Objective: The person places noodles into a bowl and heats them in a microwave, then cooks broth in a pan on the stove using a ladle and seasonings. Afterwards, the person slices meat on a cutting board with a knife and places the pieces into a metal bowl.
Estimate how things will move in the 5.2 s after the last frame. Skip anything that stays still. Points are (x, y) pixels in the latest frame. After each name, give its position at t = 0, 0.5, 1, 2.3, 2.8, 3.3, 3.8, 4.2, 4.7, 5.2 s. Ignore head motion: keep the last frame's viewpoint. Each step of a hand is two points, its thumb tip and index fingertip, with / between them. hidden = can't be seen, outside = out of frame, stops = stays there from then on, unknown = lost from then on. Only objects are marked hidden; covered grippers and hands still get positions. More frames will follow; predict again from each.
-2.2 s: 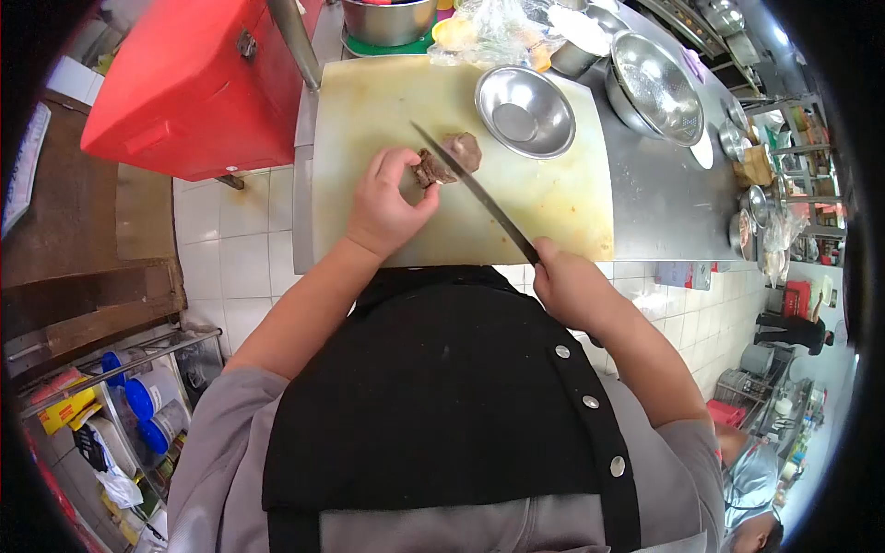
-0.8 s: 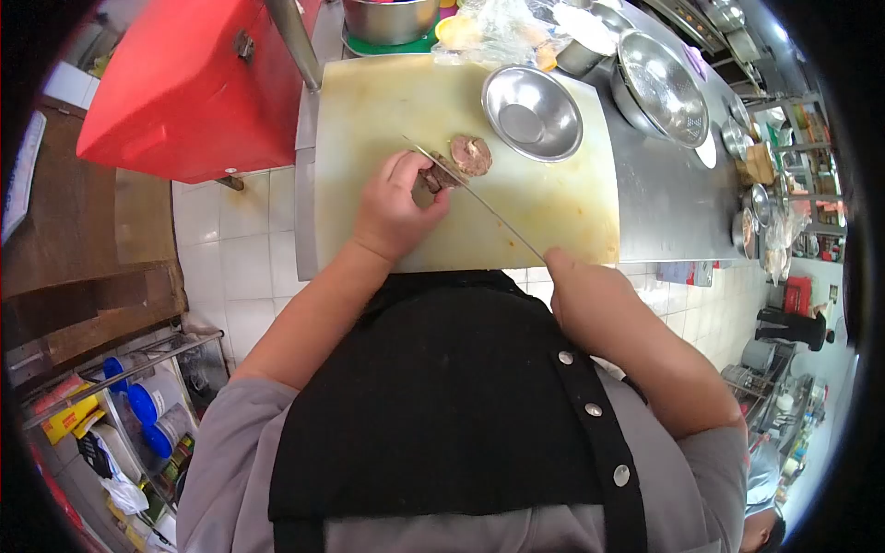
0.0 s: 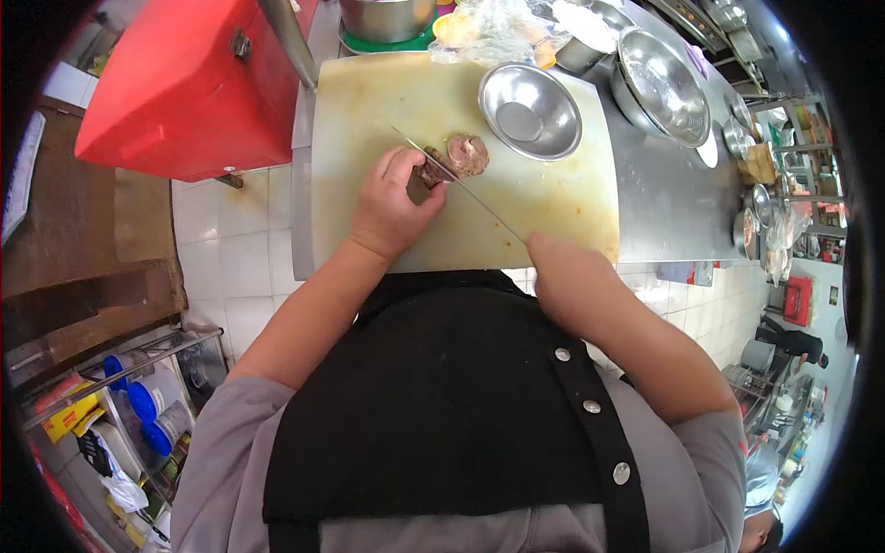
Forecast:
large kitchen knife with black handle: (481, 205) (496, 216) (523, 211) (505, 230) (521, 210) (515, 233) (519, 229) (519, 231) (512, 236) (505, 234)
chunk of cooked meat: (431, 170) (433, 168) (432, 168) (438, 178) (436, 171) (436, 166) (441, 188) (438, 192) (431, 187) (435, 193)
left hand: (438, 188)/(422, 164) (437, 186)/(422, 159) (436, 188)/(419, 152) (440, 193)/(425, 168) (434, 187)/(424, 152) (436, 186)/(432, 155) (442, 208)/(435, 180) (452, 214)/(445, 169) (440, 210)/(443, 164) (441, 215)/(438, 183)
right hand: (550, 268)/(544, 258) (538, 266)/(538, 254) (576, 288)/(575, 270) (567, 311)/(566, 288) (578, 302)/(579, 278) (565, 300)/(566, 282) (567, 300)/(569, 285) (566, 297)/(566, 283) (560, 299)/(561, 285) (554, 295)/(554, 282)

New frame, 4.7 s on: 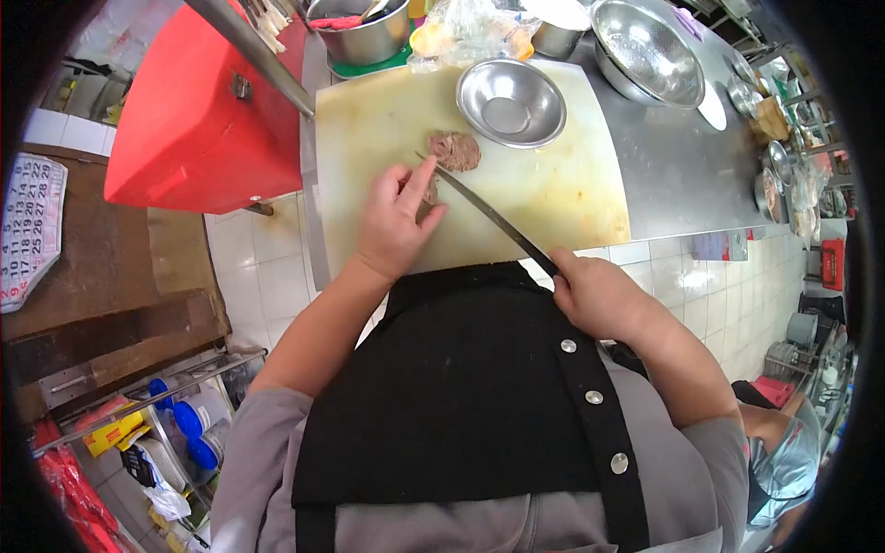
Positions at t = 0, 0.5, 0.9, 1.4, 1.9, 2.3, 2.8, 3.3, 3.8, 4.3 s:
large kitchen knife with black handle: (505, 225) (498, 224) (506, 228) (510, 245) (492, 233) (484, 228) (470, 219) (511, 203) (562, 248) (554, 228)
chunk of cooked meat: (429, 191) (432, 196) (436, 199) (439, 201) (437, 203) (437, 201) (436, 200) (434, 202) (421, 218) (420, 218)
left hand: (435, 210)/(428, 167) (435, 215)/(425, 185) (437, 216)/(428, 192) (439, 213)/(430, 195) (436, 214)/(432, 194) (438, 211)/(432, 190) (434, 214)/(427, 190) (435, 219)/(420, 202) (433, 230)/(418, 199) (452, 157)/(433, 128)
right hand: (561, 282)/(562, 269) (555, 278)/(555, 266) (570, 289)/(568, 276) (578, 310)/(580, 295) (564, 299)/(563, 286) (551, 288)/(551, 273) (528, 269)/(526, 256) (561, 261)/(558, 244) (604, 292)/(611, 308) (592, 257)/(594, 278)

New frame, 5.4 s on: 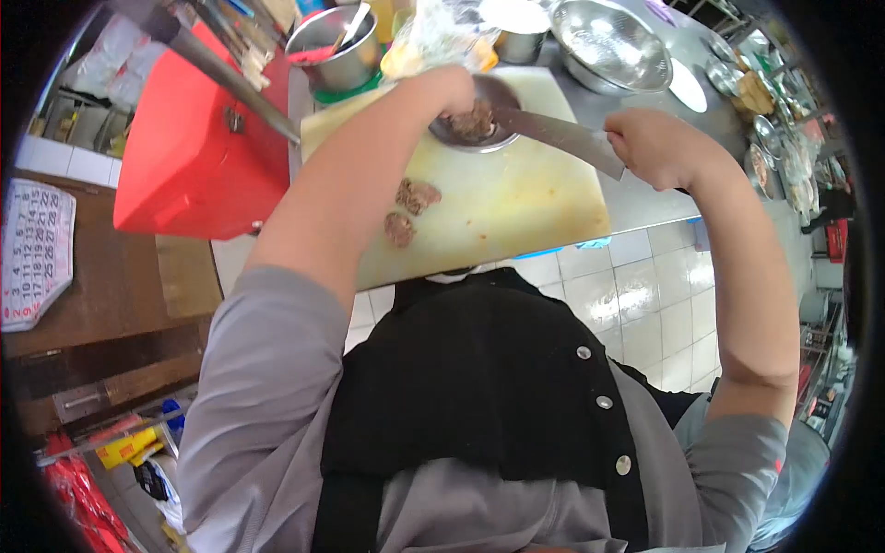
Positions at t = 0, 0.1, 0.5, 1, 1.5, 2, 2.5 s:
large kitchen knife with black handle: (567, 137) (579, 124) (613, 125) (590, 234) (506, 232) (496, 249) (473, 189)
chunk of cooked meat: (398, 229) (398, 229) (398, 229) (398, 229) (399, 227) (405, 204) (364, 173)
left hand: (457, 108)/(452, 104) (459, 111)/(454, 107) (437, 100)/(438, 89) (409, 200)/(418, 189) (397, 237)/(407, 179) (401, 222)/(403, 192) (366, 185)/(374, 169)
right hand: (619, 139)/(630, 150) (630, 127)/(639, 135) (686, 157)/(679, 155) (648, 269)/(638, 270) (557, 263)/(553, 263) (545, 271)/(539, 264) (520, 212)/(522, 213)

